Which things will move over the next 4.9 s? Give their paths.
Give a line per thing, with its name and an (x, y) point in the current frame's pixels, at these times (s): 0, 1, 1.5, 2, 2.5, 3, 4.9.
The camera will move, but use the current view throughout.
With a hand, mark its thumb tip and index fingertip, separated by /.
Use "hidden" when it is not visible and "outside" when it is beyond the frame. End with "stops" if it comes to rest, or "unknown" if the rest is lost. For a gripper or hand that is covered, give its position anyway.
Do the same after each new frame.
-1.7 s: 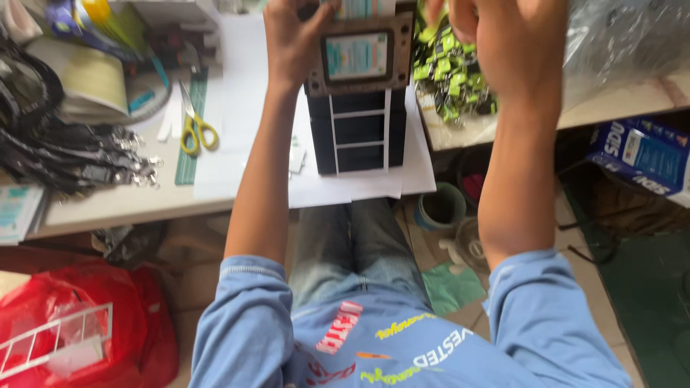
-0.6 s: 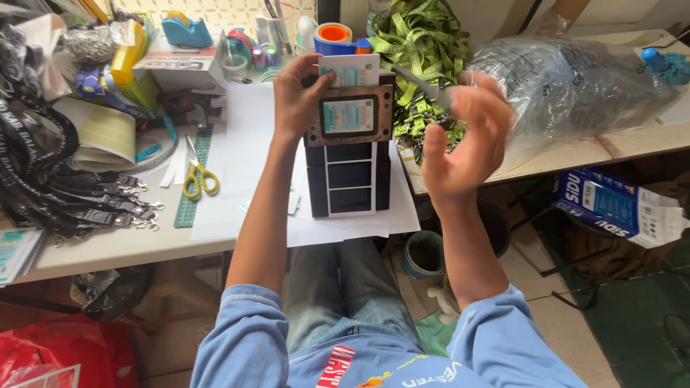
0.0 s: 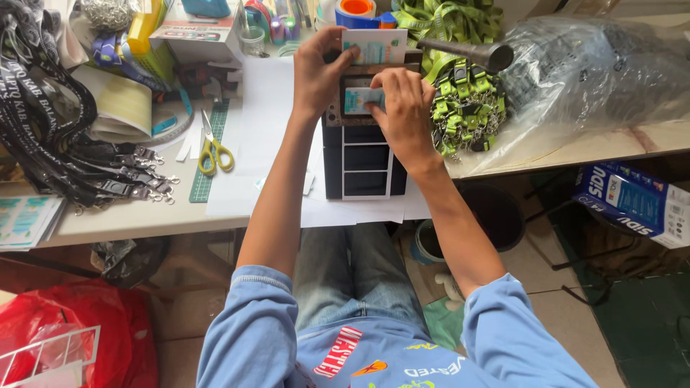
white card strip with cutouts: (367, 127) (365, 136) (365, 141) (366, 150) stops
teal printed card: (367, 101) (333, 193) hidden hidden hidden hidden hidden
right hand: (369, 110)/(375, 88) (334, 198)/(329, 190) (388, 160)/(381, 163) (389, 177)/(383, 179) (392, 153)/(384, 156) (392, 153)/(384, 155) (462, 89)/(456, 90)

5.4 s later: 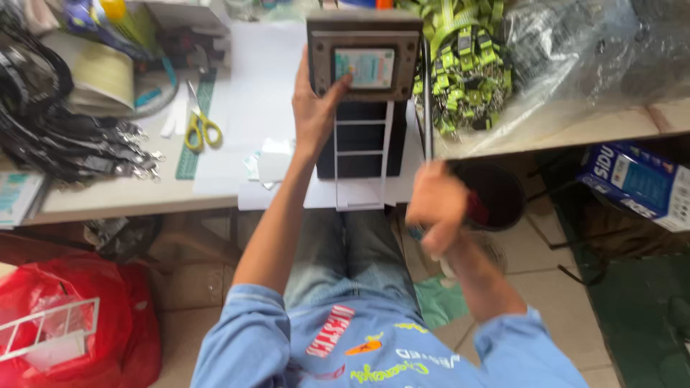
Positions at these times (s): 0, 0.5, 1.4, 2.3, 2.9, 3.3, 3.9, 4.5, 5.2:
black cutter lever: (428, 119) (477, 7) hidden hidden hidden hidden hidden hidden hidden
stack of teal cards: (271, 162) (271, 162) (283, 162) (277, 159) (268, 164) (263, 164) (262, 167) (259, 167) (266, 233)
teal printed card: (363, 68) (360, 66) (335, 167) (338, 182) (293, 212) (265, 234) (264, 221) (260, 223) hidden
left hand: (353, 77)/(312, 38) (351, 73)/(309, 39) (293, 188)/(286, 159) (281, 160)/(287, 146) (277, 191)/(307, 197) (246, 223)/(260, 203) (246, 212)/(265, 194) (240, 212)/(263, 197) (259, 223)/(274, 208)
right hand: (438, 232)/(419, 218) (375, 80)/(380, 47) (346, 170)/(343, 161) (349, 184)/(345, 175) (296, 199)/(284, 177) (282, 167)/(258, 145) (270, 186)/(265, 148) (258, 173)/(252, 148) (285, 264)/(242, 198)

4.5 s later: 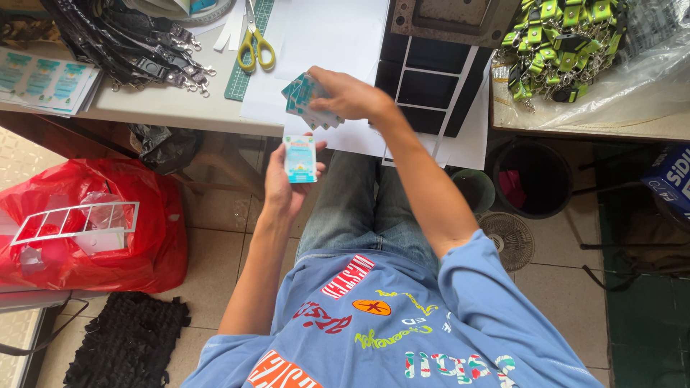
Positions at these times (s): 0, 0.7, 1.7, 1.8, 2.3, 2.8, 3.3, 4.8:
white card strip with cutouts: (430, 75) (430, 75) (430, 75) (430, 75) (430, 75) (424, 85) (282, 195) (33, 216)
stack of teal cards: (309, 100) (307, 170) (326, 189) (327, 189) (274, 97) stops
left hand: (283, 145)/(308, 134) (301, 160)/(318, 147) (298, 159)/(331, 157) (305, 161)/(336, 157) (274, 101)/(271, 92) (290, 103)/(271, 83) (273, 209)/(285, 199) (49, 96)/(55, 88)
right hand: (308, 106)/(306, 78) (323, 205)/(294, 126) (334, 217)/(305, 150) (333, 214)/(306, 147) (367, 153)/(369, 132) (437, 125)/(436, 126) (357, 216)/(350, 215) (340, 227)/(334, 223)

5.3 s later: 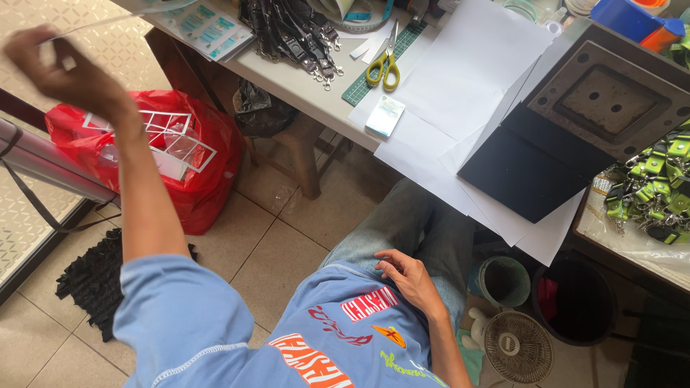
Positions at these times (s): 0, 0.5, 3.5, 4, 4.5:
printed sheet of teal cards: (135, 13) (286, 233) hidden hidden (628, 81)
left hand: (57, 29)/(53, 29) (254, 115)/(258, 122) unknown
right hand: (382, 264)/(377, 257) (430, 241)/(381, 236) (541, 153)/(598, 136) (545, 154)/(598, 136) (548, 156)/(600, 136)

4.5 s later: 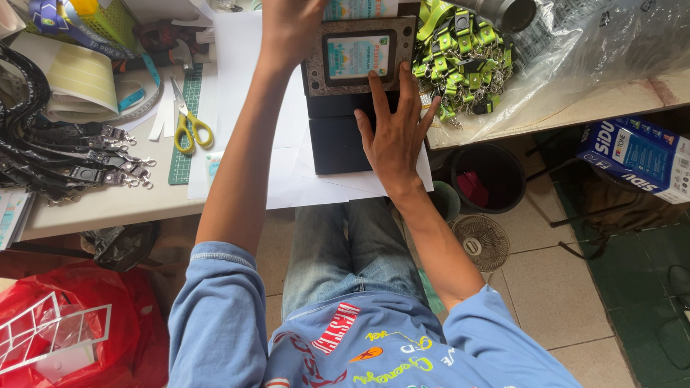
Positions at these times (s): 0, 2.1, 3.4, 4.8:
black cutter lever: (494, 6) (445, 57) (487, 6) (487, 6)
right hand: (357, 112)/(373, 75) (446, 146)/(446, 150) (393, 105)/(386, 105) (384, 112)/(378, 114)

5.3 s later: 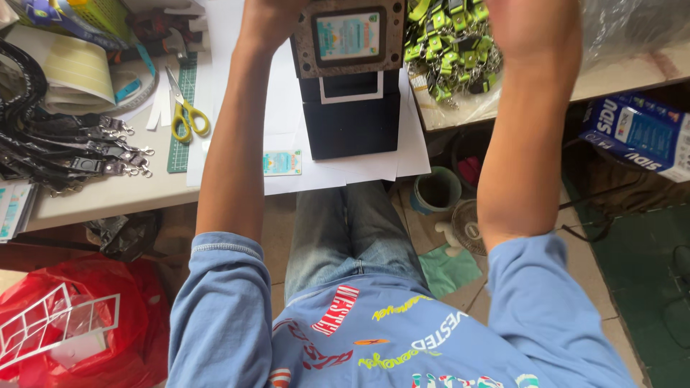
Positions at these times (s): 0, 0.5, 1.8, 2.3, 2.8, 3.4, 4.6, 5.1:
black cutter lever: (437, 66) (413, 125) outside outside hidden hidden hidden outside
printed sheet of teal cards: hidden hidden outside (351, 3) (351, 31) (350, 39) (351, 37) (348, 33)
teal printed card: hidden (351, 36) (347, 37) (275, 160) stops

